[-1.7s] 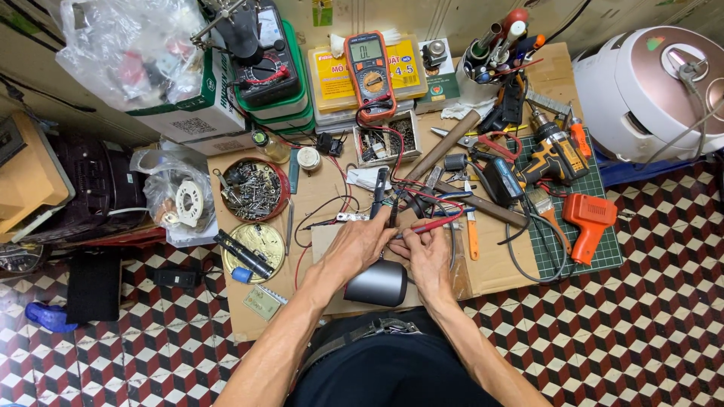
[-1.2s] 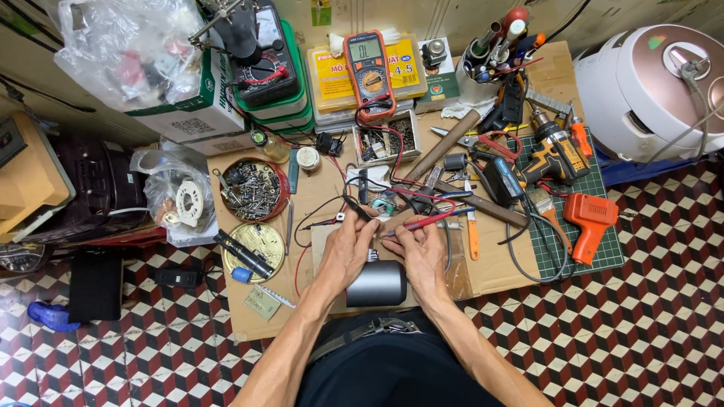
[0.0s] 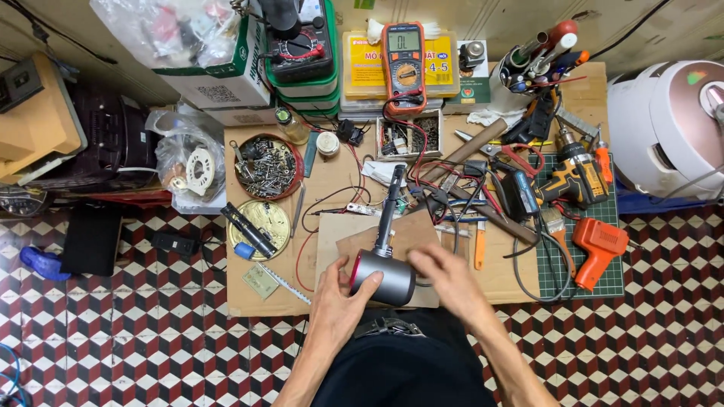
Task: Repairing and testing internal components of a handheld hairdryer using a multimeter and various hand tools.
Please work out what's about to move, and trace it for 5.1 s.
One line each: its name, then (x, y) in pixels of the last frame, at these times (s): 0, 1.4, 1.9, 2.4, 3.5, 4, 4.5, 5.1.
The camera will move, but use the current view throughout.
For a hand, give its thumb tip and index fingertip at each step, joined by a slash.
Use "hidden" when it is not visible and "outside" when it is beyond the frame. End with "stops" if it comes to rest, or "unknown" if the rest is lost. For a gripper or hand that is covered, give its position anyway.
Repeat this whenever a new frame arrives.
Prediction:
gray and magenta hairdryer: (382, 258) (387, 257) (379, 258) (381, 254) (368, 253) (385, 235) (389, 235) (376, 245)
left hand: (379, 278)/(342, 259) (347, 244)/(382, 225) (338, 246)/(384, 226) (341, 243)/(388, 238) (348, 242)/(395, 236) (353, 236)/(388, 242) (358, 237)/(390, 249) (350, 238)/(384, 250)
right hand: (416, 257)/(412, 252) (420, 259)/(423, 242) (391, 289)/(401, 265) (407, 278)/(407, 259) (385, 283)/(391, 271) (401, 239)/(405, 233) (403, 227)/(407, 224) (394, 262)/(398, 251)

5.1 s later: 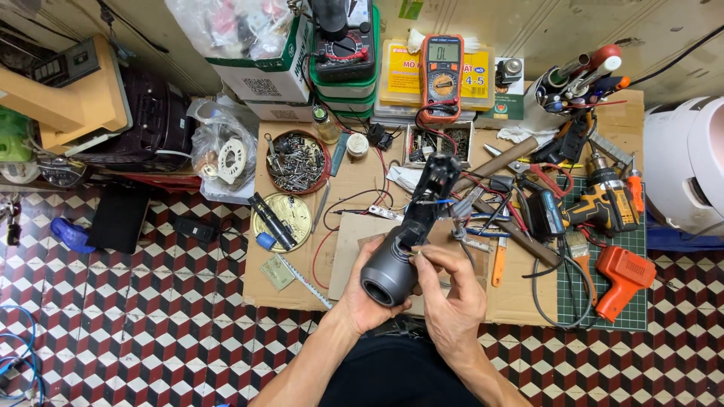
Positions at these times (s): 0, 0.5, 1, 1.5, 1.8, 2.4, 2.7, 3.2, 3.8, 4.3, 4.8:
gray and magenta hairdryer: (404, 244) (393, 259) (404, 253) (407, 255) (414, 252) stops
left hand: (375, 237)/(408, 252) (377, 241)/(422, 250) (374, 242)/(405, 247) (374, 242)/(404, 246) (379, 244)/(406, 244) (393, 247)/(388, 232) (388, 241)/(408, 250) (385, 242)/(404, 253) (383, 243)/(401, 253) (383, 244)/(401, 254) (384, 244)/(392, 247)
right hand: (421, 262)/(426, 252) (395, 295)/(408, 287) (407, 280)/(415, 271) (412, 278)/(422, 270) (430, 273)/(437, 263) (446, 262)/(448, 251) (446, 257)/(447, 248) (443, 261)/(449, 243) (443, 259)/(445, 245) stops

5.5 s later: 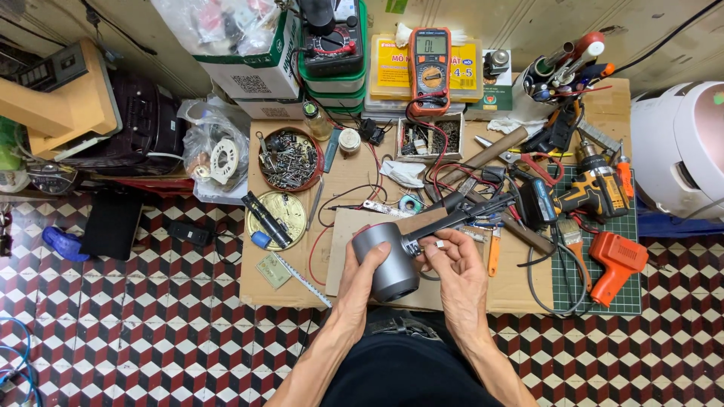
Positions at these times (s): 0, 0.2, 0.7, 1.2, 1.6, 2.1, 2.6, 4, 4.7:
left hand: (380, 246)/(371, 231) (383, 248)/(363, 224) (390, 258)/(357, 216) (380, 270)/(367, 203) (390, 280)/(373, 207) (400, 271)/(375, 218) (391, 266)/(374, 206) (397, 244)/(370, 193) (386, 258)/(368, 196)
right hand: (432, 248)/(434, 232) (431, 248)/(428, 239) (430, 245)/(421, 240) (445, 253)/(447, 206) (430, 272)/(430, 233) (421, 264)/(418, 232) (420, 269)/(418, 238) (415, 257)/(412, 244) (414, 265)/(416, 237)

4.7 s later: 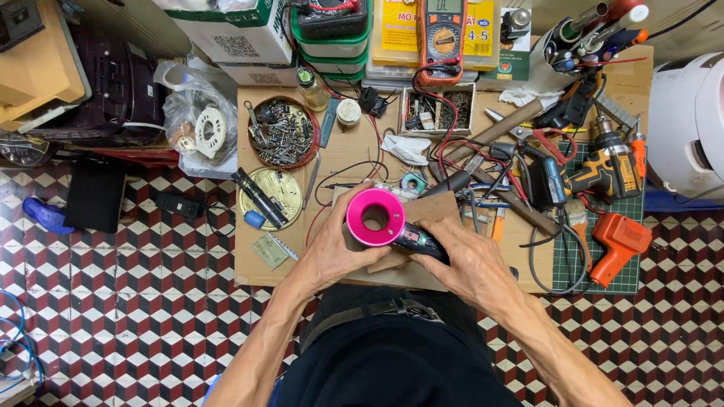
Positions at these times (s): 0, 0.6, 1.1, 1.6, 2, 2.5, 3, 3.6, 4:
gray and magenta hairdryer: (400, 233) (400, 234) (399, 232) (398, 232) (400, 233) (408, 216) (412, 218) (410, 225) (410, 225)
left hand: (388, 251)/(369, 182) (386, 249)/(368, 185) (386, 245)/(370, 184) (385, 248)/(368, 187) (386, 247)/(370, 187) (398, 203)/(378, 165) (394, 199)/(383, 170) (389, 195)/(388, 173) (378, 186)/(386, 169)
right hand: (418, 259)/(421, 229) (414, 260)/(419, 224) (412, 260)/(421, 225) (413, 259)/(421, 227) (413, 260)/(420, 225) (427, 237)/(420, 215) (433, 223)/(408, 244) (433, 225)/(409, 248) (432, 226)/(411, 252)

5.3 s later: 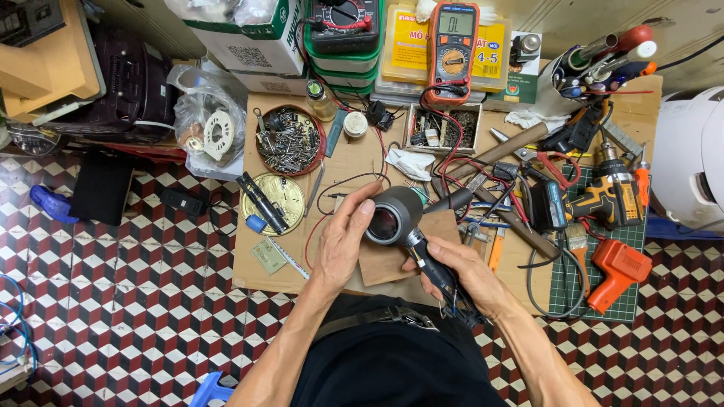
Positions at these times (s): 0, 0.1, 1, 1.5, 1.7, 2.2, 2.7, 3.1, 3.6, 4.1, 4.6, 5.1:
gray and magenta hairdryer: (411, 237) (410, 237) (408, 225) (404, 225) (401, 226) (396, 223) (384, 209) (386, 207) (387, 210) (384, 211) (379, 213) (384, 218)
left hand: (366, 204)/(377, 187) (366, 206)/(374, 188) (400, 240)/(381, 208) (402, 238)/(386, 212) (397, 238)/(386, 214) (394, 233)/(382, 206) (377, 219)/(379, 203) (381, 218)/(390, 198) (379, 216)/(395, 205) (376, 216)/(393, 206) (372, 223)/(386, 203) (376, 230)/(386, 202)
right hand: (431, 242)/(408, 265) (430, 243)/(408, 264) (421, 248)/(426, 223) (416, 253)/(423, 226) (409, 256)/(419, 226) (398, 253)/(420, 214) (412, 277)/(433, 236) (415, 276)/(437, 238) (409, 288)/(426, 246) (405, 290)/(422, 248) (409, 289)/(427, 247) (410, 287)/(429, 247)

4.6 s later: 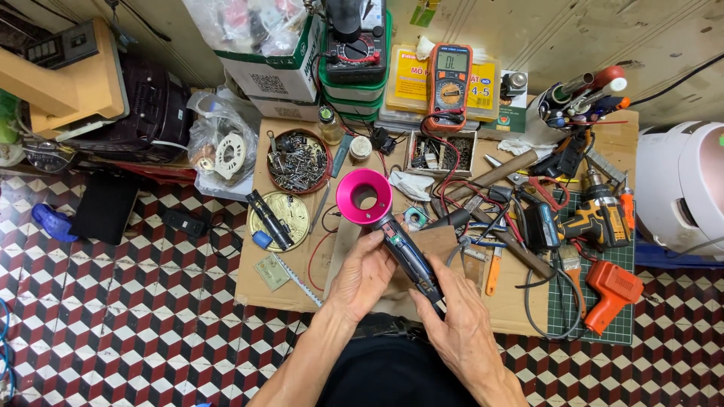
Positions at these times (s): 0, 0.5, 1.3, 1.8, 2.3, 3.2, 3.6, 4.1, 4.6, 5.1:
gray and magenta hairdryer: (386, 225) (391, 229) (392, 227) (393, 227) (397, 228) (398, 229) (393, 228) (390, 227) (391, 227) (403, 232)
left hand: (379, 234)/(392, 218) (383, 239)/(392, 216) (384, 236)/(398, 218) (384, 234)/(398, 217) (387, 235)/(396, 221) (387, 234)/(397, 218) (384, 234)/(396, 219) (383, 232)/(399, 219) (382, 233)/(396, 218) (395, 242)/(393, 217)

